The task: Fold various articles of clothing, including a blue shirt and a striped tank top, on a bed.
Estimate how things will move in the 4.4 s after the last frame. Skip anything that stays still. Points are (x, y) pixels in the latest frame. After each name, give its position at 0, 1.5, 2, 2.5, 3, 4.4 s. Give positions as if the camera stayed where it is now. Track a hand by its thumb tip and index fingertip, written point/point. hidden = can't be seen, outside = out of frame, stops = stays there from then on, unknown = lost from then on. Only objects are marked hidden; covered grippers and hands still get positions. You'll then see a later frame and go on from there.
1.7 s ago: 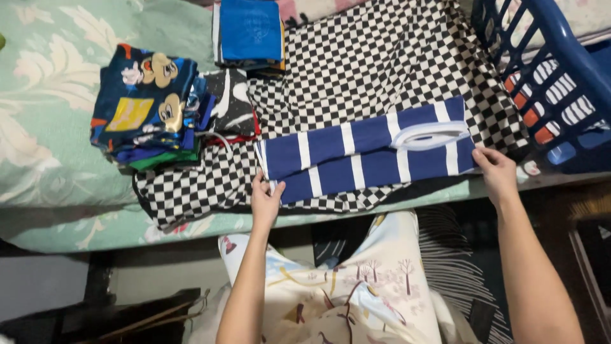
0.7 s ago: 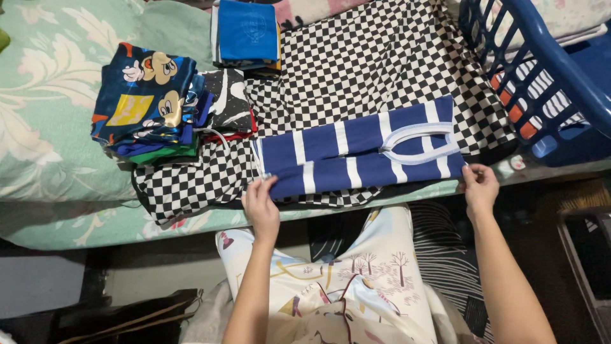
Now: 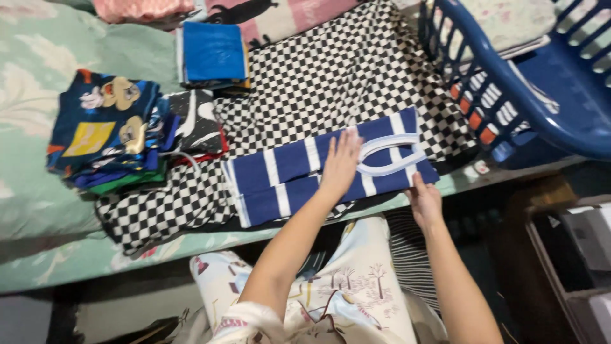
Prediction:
navy shirt with white stripes: (325, 170) (296, 185) (296, 186) (295, 185) (301, 181) (326, 169)
left hand: (347, 161)/(360, 138) (305, 178)/(307, 169) (314, 156)/(310, 149) (306, 153)/(299, 146) (323, 144)/(326, 143) (280, 199)/(270, 190)
right hand: (417, 173)/(412, 172) (319, 213)/(313, 194) (310, 224)/(308, 189) (315, 218)/(309, 188) (344, 189)/(342, 168) (417, 180)/(418, 172)

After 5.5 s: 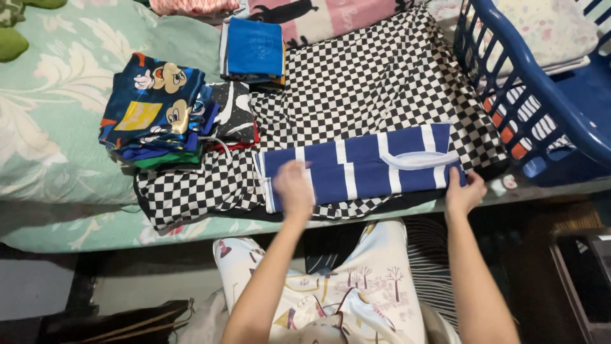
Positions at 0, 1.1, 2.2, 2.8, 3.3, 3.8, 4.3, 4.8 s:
navy shirt with white stripes: (358, 168) (325, 172) (324, 176) (328, 178) (331, 175) (332, 175) (361, 170) (363, 165)
left hand: (301, 170)/(306, 164) (353, 151)/(357, 155) (373, 146)/(367, 134) (365, 158)/(365, 147) (359, 198)/(370, 158) (333, 204)/(326, 172) (356, 179)/(333, 153) (387, 209)/(379, 161)
right hand: (453, 168)/(470, 171) (366, 183)/(358, 161) (353, 200)/(361, 169) (370, 193)/(360, 173) (362, 198)/(366, 167) (343, 180)/(345, 157) (349, 178)/(349, 159) (399, 176)/(392, 171)

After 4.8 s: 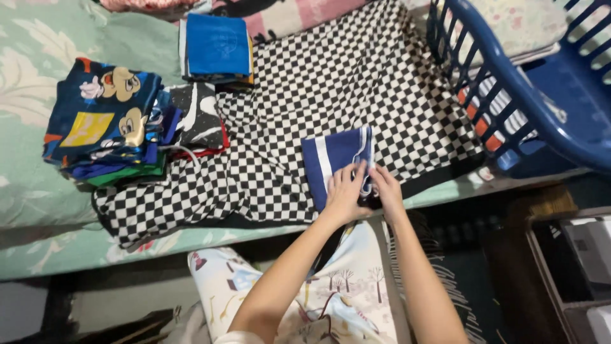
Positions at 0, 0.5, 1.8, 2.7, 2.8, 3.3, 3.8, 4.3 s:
navy shirt with white stripes: (339, 164) (280, 161) (259, 184) (244, 118) (231, 79) (219, 53) (212, 32) (212, 32)
left hand: (367, 208)/(356, 158) (267, 181)/(249, 168) (234, 165)/(231, 174) (216, 106)/(213, 104) (202, 69)/(190, 60) (225, 63)/(205, 43) (251, 66)/(251, 42) (457, 82)/(473, 59)
right hand: (379, 172)/(372, 166) (329, 159)/(324, 145) (283, 157)/(284, 154) (266, 132)/(285, 102) (255, 94)/(274, 62) (224, 80)/(227, 52) (334, 70)/(336, 52) (471, 97)/(473, 108)

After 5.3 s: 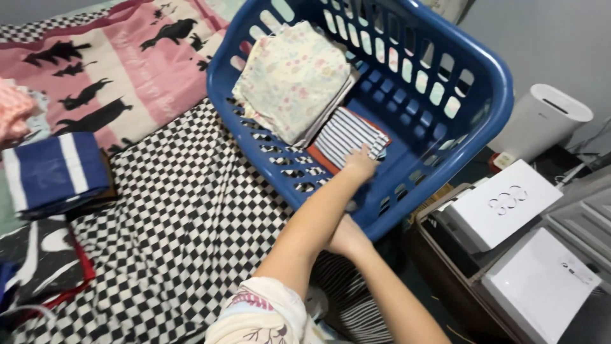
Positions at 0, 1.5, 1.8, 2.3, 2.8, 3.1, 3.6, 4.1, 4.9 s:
black-and-white striped tank top: (349, 138) (212, 246) (188, 288) (184, 338) outside (184, 343) (186, 343) (202, 342) (221, 335)
left hand: (379, 166)/(379, 157) (213, 288)/(200, 278) (166, 327)/(170, 311) outside/(139, 317) (167, 336)/(150, 330) (159, 338)/(154, 326) (176, 340)/(157, 323) outside outside/(179, 337)
right hand: (307, 233)/(307, 212) (248, 292)/(242, 280) (197, 332)/(205, 306) (184, 333)/(190, 304) outside/(166, 317) outside/(174, 314) outside/(177, 330) (230, 278)/(222, 262) (218, 292)/(206, 304)

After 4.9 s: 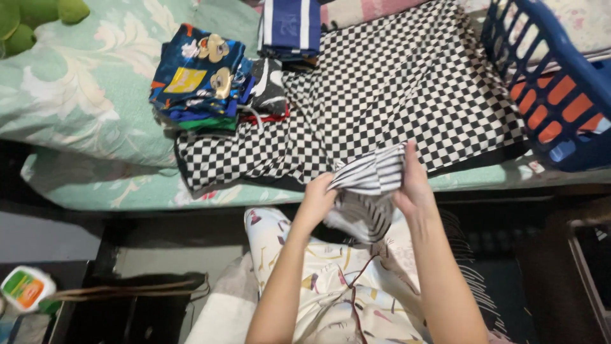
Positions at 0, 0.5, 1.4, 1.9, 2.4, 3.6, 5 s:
black-and-white striped tank top: (366, 189) (352, 190) (351, 193) (336, 182) (325, 190) (356, 183) (357, 126)
left hand: (331, 191)/(337, 174) (315, 165)/(317, 147) (316, 157)/(329, 155) (303, 155)/(316, 148) (284, 164)/(300, 161) (354, 213)/(341, 183) (299, 72)/(291, 58)
right hand: (402, 147)/(386, 152) (396, 165)/(390, 167) (387, 169)/(380, 161) (373, 168)/(370, 168) (387, 173)/(378, 168) (385, 173)/(379, 163) (458, 78)/(477, 57)

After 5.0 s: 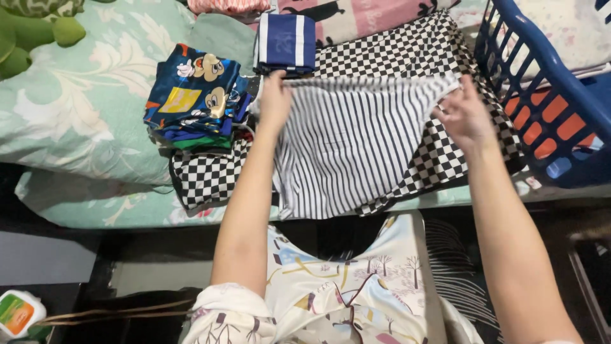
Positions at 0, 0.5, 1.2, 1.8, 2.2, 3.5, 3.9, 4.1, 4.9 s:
black-and-white striped tank top: (348, 141) (346, 162) (344, 172) (368, 181) (368, 195) (368, 173) (365, 178) (386, 197) (351, 175)
left hand: (290, 89)/(283, 76) (308, 208)/(288, 196) (289, 213)/(281, 203) (275, 199)/(280, 206) (232, 192)/(250, 187) (313, 216)/(305, 214) (263, 193)/(274, 192) (243, 176)/(254, 176) (294, 144)/(288, 131)
right hand: (446, 95)/(463, 73) (400, 178)/(397, 170) (392, 208)/(401, 203) (484, 217)/(482, 217) (534, 219)/(531, 219) (444, 181)/(465, 169) (501, 180)/(508, 179) (528, 184)/(524, 174) (397, 126)/(398, 125)

